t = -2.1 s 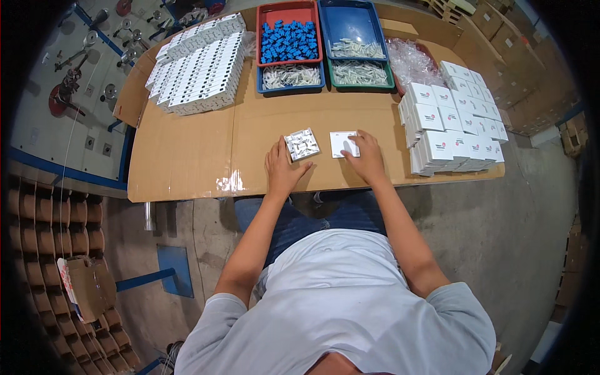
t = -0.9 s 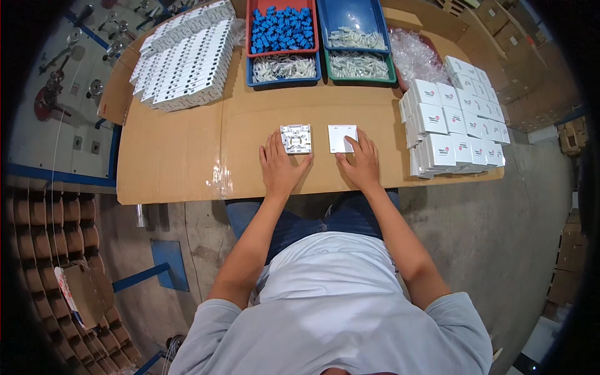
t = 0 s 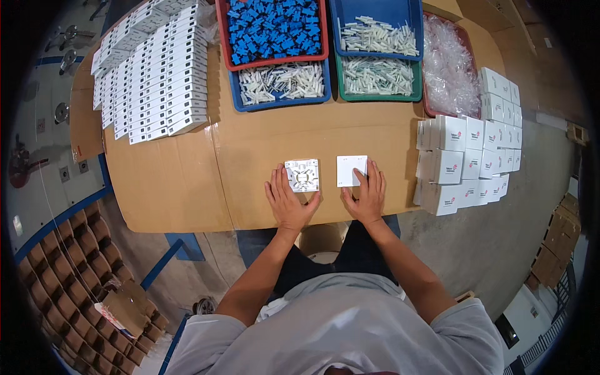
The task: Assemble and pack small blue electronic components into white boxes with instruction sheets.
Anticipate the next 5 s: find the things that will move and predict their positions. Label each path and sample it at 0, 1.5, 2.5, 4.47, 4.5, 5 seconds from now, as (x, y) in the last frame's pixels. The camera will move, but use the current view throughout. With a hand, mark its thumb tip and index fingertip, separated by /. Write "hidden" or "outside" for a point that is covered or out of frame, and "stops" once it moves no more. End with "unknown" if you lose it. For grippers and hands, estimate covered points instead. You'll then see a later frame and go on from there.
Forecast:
small clear plastic bag: hidden hidden hidden (346, 224) (344, 224) (332, 219)
left hand: (315, 192)/(283, 168) (318, 183)/(284, 163) (314, 191)/(278, 170) (339, 216)/(351, 204) (337, 216)/(350, 203) (322, 209)/(335, 198)
right hand: (346, 189)/(357, 170) (348, 180)/(361, 164) (445, 50)/(439, 35) (353, 224)/(350, 222) (353, 224)/(349, 222) (338, 227)/(338, 225)

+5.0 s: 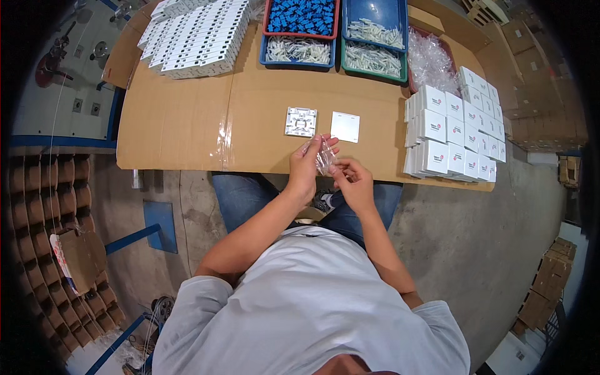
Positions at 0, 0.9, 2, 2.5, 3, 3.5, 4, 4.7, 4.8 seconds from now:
small clear plastic bag: (324, 157) (331, 156) (337, 138) (328, 152) (328, 150) (325, 164) (328, 167) (337, 161) (337, 161)
left hand: (317, 134)/(330, 136) (324, 153)/(325, 152) (330, 152)/(334, 153) (314, 137)/(333, 138) (310, 136)/(331, 137) (332, 180)/(322, 133) (334, 172)/(335, 148) (344, 171)/(348, 141) (344, 171)/(348, 143)
right hand: (330, 168)/(330, 170) (340, 161)/(341, 153) (350, 148)/(351, 142) (337, 156)/(342, 144) (343, 162)/(335, 155) (344, 171)/(329, 164) (343, 173)/(342, 163) (348, 171)/(350, 156) (348, 170)/(349, 155)

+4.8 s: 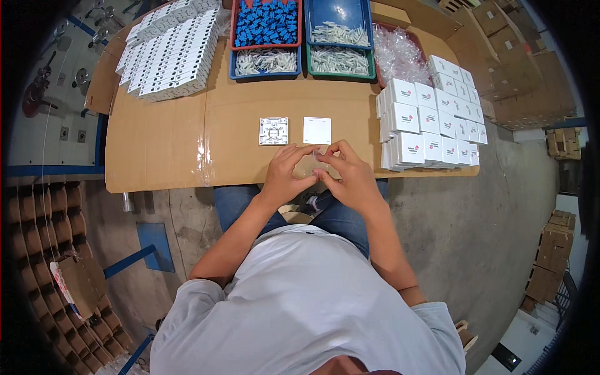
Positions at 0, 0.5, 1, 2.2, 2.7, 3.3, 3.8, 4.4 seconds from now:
small clear plastic bag: (307, 164) (302, 150) (302, 156) (293, 160) (293, 163) (295, 163) (283, 156) (290, 144)
small white wall plug: hidden hidden hidden hidden hidden hidden (350, 52) (299, 133)
left hand: (317, 173)/(317, 146) (309, 159)/(303, 131) (304, 162)/(298, 133) (296, 166)/(291, 146) (296, 168)/(293, 150) (297, 167)/(294, 149) (291, 157)/(285, 138) (298, 151)/(290, 127)
right hand: (319, 172)/(319, 157) (335, 149)/(332, 141) (309, 143)/(303, 148) (343, 46)/(339, 46) (341, 42)/(336, 42) (335, 47)/(331, 47) (346, 55)/(346, 51) (305, 133)/(303, 126)

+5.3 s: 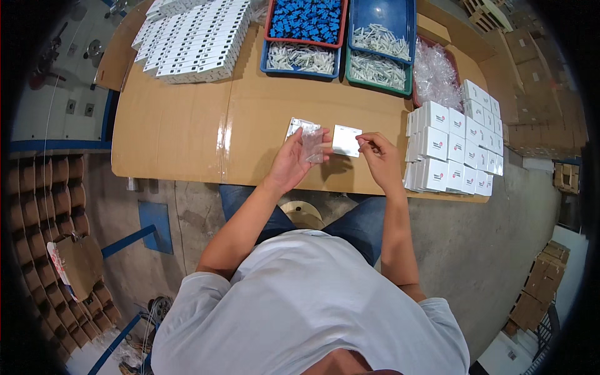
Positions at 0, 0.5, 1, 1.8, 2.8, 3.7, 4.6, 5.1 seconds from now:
small clear plastic bag: (312, 144) (308, 173) (312, 177) (315, 169) (316, 167) (311, 171) (316, 174) (316, 175)
small white wall plug with screw: hidden hidden (400, 76) (312, 154) (312, 168) (306, 176) stops
left hand: (298, 128)/(325, 129) (299, 153)/(320, 167) (305, 159)/(324, 174) (307, 152)/(327, 161) (309, 153)/(325, 159) (309, 156)/(322, 161) (314, 159)/(333, 171) (315, 159)/(335, 170)
right hand: (361, 142)/(359, 139) (391, 82)/(393, 78) (398, 76)/(398, 74) (320, 157)/(318, 153) (317, 155)/(319, 154) (309, 163)/(311, 166) (304, 65)/(299, 62) (310, 64)/(307, 63)

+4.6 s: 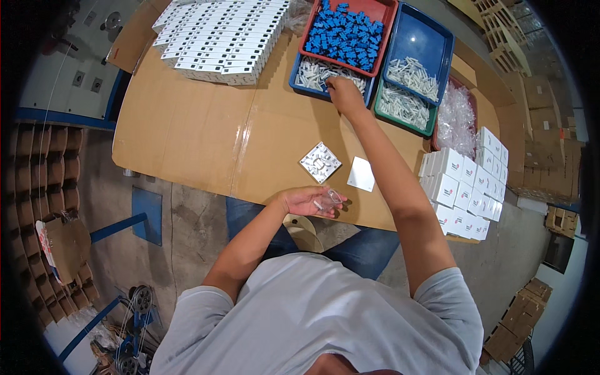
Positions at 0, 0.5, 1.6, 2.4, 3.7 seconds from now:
small white wall plug: hidden hidden (349, 186) (336, 185) hidden
left hand: (328, 186)/(344, 199) (329, 187)/(345, 200) (325, 179)/(341, 194) (326, 177)/(341, 189) (318, 183)/(332, 197)
right hand: (332, 86)/(328, 81) (338, 86)/(334, 83) (345, 194)/(342, 188) (341, 189)/(339, 184) (413, 95)/(410, 88)

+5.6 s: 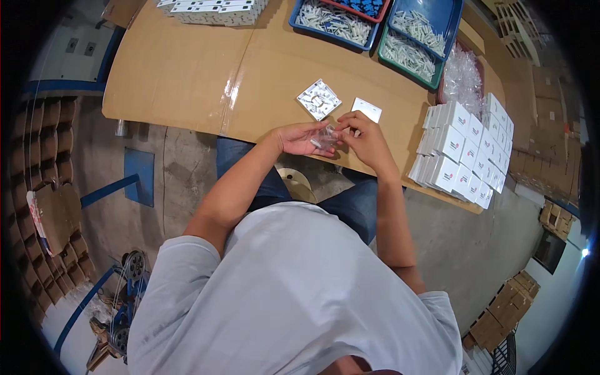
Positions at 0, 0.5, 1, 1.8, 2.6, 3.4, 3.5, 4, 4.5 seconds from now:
small white wall plug with screw: hidden hidden hidden hidden (418, 71) (336, 124) (329, 126) hidden hidden
right hand: (341, 133)/(340, 127) (325, 134)/(325, 133) (397, 80)/(396, 74) (406, 54)/(407, 50) (427, 80)/(428, 78) (341, 128)/(343, 122) (337, 131)/(337, 125) (330, 132)/(331, 128) (335, 144)/(332, 136)

